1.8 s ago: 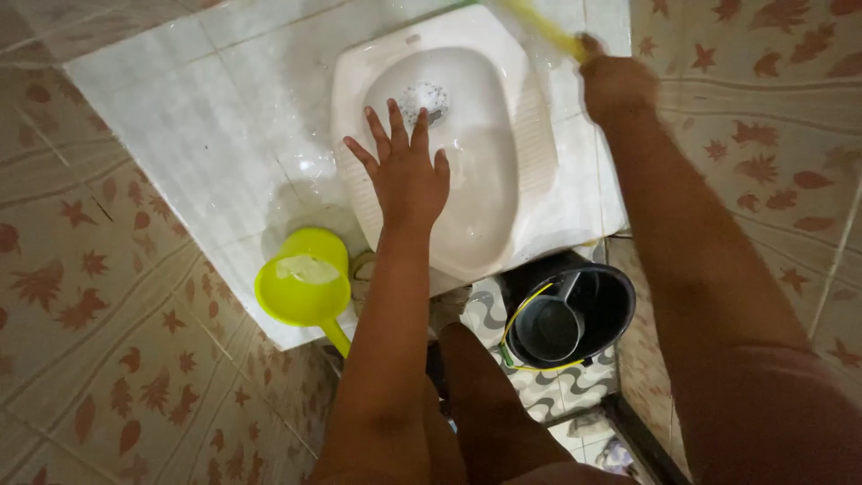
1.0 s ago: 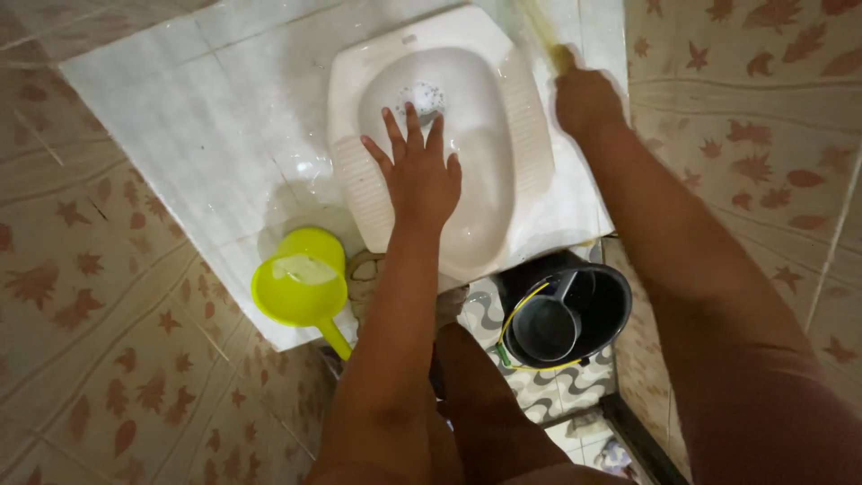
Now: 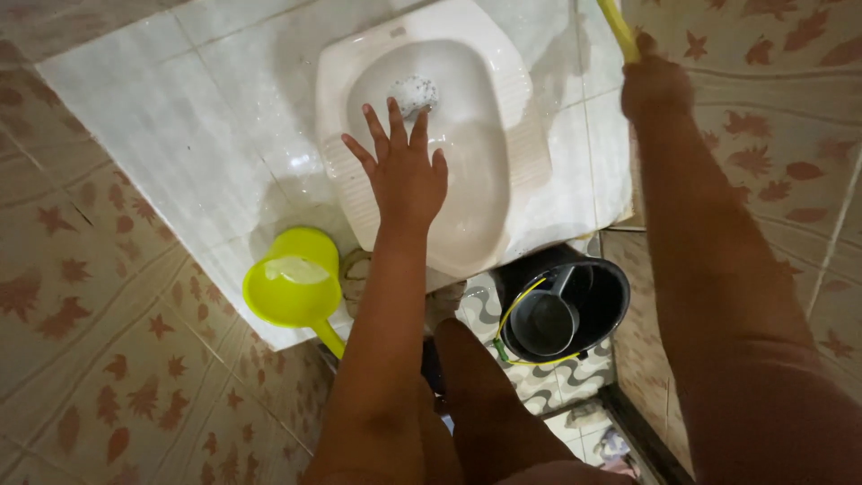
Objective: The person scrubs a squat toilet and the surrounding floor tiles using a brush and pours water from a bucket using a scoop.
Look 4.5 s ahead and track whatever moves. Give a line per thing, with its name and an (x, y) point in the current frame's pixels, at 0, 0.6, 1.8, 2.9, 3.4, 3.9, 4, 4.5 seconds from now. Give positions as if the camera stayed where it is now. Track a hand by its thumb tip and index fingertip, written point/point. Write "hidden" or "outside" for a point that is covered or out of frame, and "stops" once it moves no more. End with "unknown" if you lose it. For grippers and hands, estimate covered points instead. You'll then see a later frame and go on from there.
green toilet brush with yellow handle: (614, 20) (624, 38) (595, 101) (608, 126) (609, 104) (598, 118) (596, 120) (596, 93)
left hand: (437, 154)/(419, 113) (448, 161)/(435, 120) (458, 162)/(447, 123) (456, 160)/(449, 122) stops
right hand: (627, 65)/(645, 31) (646, 97)/(653, 71) (662, 170)/(663, 132) (626, 175)/(641, 145) (626, 156)/(642, 132) unknown

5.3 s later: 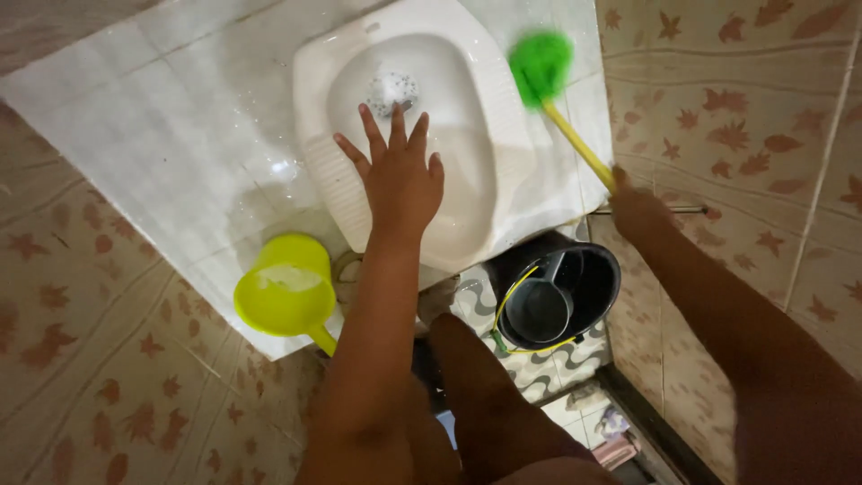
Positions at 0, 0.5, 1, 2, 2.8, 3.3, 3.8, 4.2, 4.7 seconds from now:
green toilet brush with yellow handle: (556, 117) (519, 44) (500, 4) outside (428, 19) outside outside (388, 43) (422, 47)
left hand: (434, 158)/(422, 119) (429, 156)/(416, 116) (427, 156)/(411, 116) (419, 142)/(404, 101) (331, 271)/(310, 230) (323, 260)/(296, 223) (322, 257)/(295, 221) (333, 246)/(309, 209) (343, 238)/(324, 200)
right hand: (601, 188)/(611, 156) (574, 125)/(580, 89) (540, 58)/(547, 19) (594, 13)/outside (480, 104)/(485, 71) (584, 61)/(599, 40) (555, 47)/(572, 17) (443, 98)/(443, 64) (472, 92)/(473, 59)

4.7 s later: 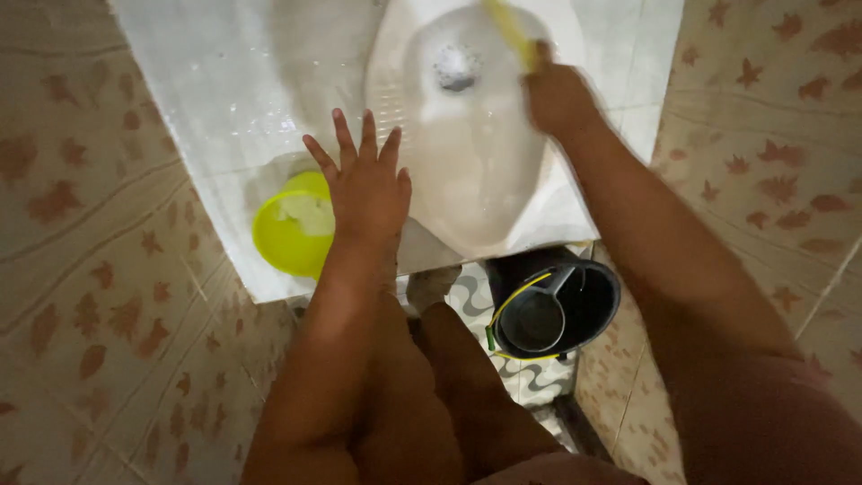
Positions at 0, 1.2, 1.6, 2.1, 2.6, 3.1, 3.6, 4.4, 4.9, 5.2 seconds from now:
green toilet brush with yellow handle: (506, 24) (506, 58) (635, 50) (416, 39) (431, 16) (206, 26) (280, 19) (253, 21) (246, 25) (406, 21)
left hand: (403, 173)/(394, 130) (421, 169)/(419, 129) (414, 167)/(410, 127) (429, 117)/(417, 100) (429, 91)/(413, 32) (185, 116)/(165, 61) (251, 98)/(246, 38) (239, 83)/(219, 75) (238, 67)/(212, 50) (363, 49)/(358, 25)
right hand: (544, 76)/(549, 48) (540, 110)/(556, 91) (588, 90)/(606, 67) (444, 122)/(454, 83) (494, 169)/(491, 137) (506, 134)/(530, 84) (485, 162)/(498, 109) (480, 174)/(484, 123) (490, 177)/(497, 126) (469, 185)/(474, 132)

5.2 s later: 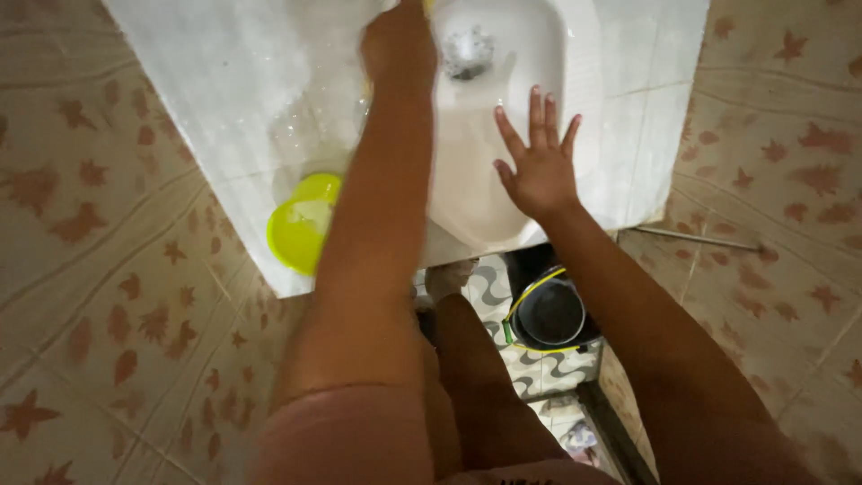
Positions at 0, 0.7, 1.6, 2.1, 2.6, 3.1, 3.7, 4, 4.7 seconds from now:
green toilet brush with yellow handle: (427, 7) (355, 31) (283, 95) (315, 44) (372, 1) outside outside (366, 13) (343, 117)
left hand: (387, 38)/(380, 16) (337, 94)/(320, 74) (276, 185)/(264, 180) (300, 140)/(285, 121) (364, 80)/(350, 68) (362, 80)/(346, 68) (410, 41)/(390, 28) (389, 115)/(372, 104) (344, 223)/(319, 188)
right hand: (497, 165)/(500, 110) (473, 91)/(480, 26) (525, 94)/(544, 30) (535, 93)/(556, 26) (530, 103)/(544, 38) (528, 97)/(542, 31) (505, 94)/(512, 27) (470, 128)/(470, 96) (432, 186)/(418, 150)

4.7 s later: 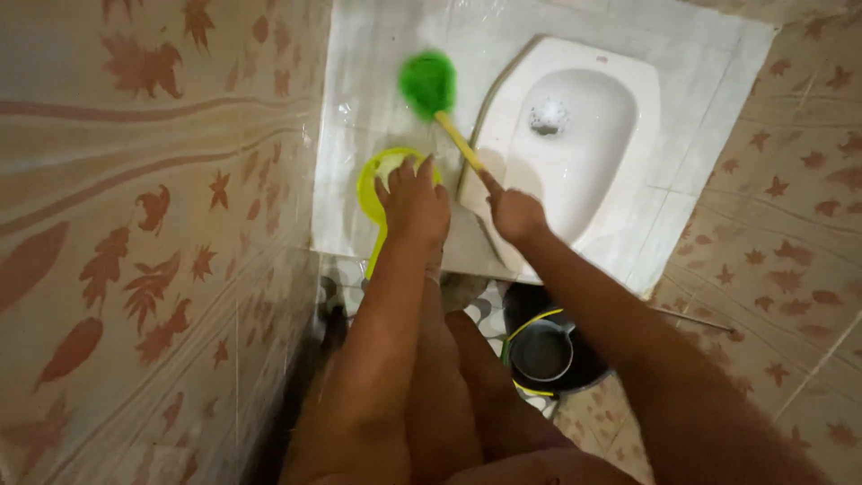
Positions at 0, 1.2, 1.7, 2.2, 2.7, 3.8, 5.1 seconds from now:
green toilet brush with yellow handle: (447, 125) (515, 43) (507, 38) (455, 50) (457, 55) (535, 62) (474, 49)
left hand: (443, 190)/(429, 160) (424, 180)/(400, 140) (431, 176)/(403, 139) (431, 171)/(401, 134) (432, 170)/(405, 134) (448, 163)/(425, 124) (459, 165)/(433, 127)
right hand: (498, 196)/(493, 167) (529, 85)/(533, 85) (514, 69)/(509, 54) (499, 90)/(483, 66) (492, 107)/(478, 77) (562, 123)/(559, 85) (514, 118)/(511, 82)

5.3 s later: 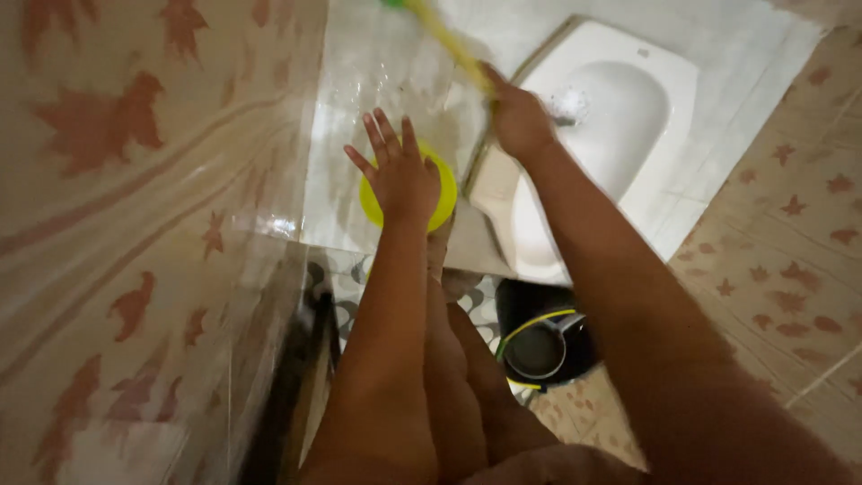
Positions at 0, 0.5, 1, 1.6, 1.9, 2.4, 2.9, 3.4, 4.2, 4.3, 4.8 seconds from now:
green toilet brush with yellow handle: (439, 32) (405, 44) (382, 100) (409, 70) (408, 98) (412, 100) (425, 128) (444, 138) (495, 95) (462, 148) (451, 152)
left hand: (430, 164)/(404, 122) (424, 164)/(397, 121) (414, 153)/(380, 109) (409, 146)/(380, 107) (406, 140)/(378, 103) (407, 147)/(380, 113) (413, 149)/(386, 113) (429, 148)/(408, 113) (427, 136)/(405, 97) stops
right hand: (497, 109)/(492, 72) (471, 114)/(464, 72) (489, 116)/(466, 78) (506, 115)/(475, 85) (498, 145)/(465, 109) (508, 146)/(473, 110) (523, 163)/(493, 131) (542, 169)/(519, 139) (567, 171)/(550, 133) (557, 199)/(530, 166) (548, 191)/(532, 157)

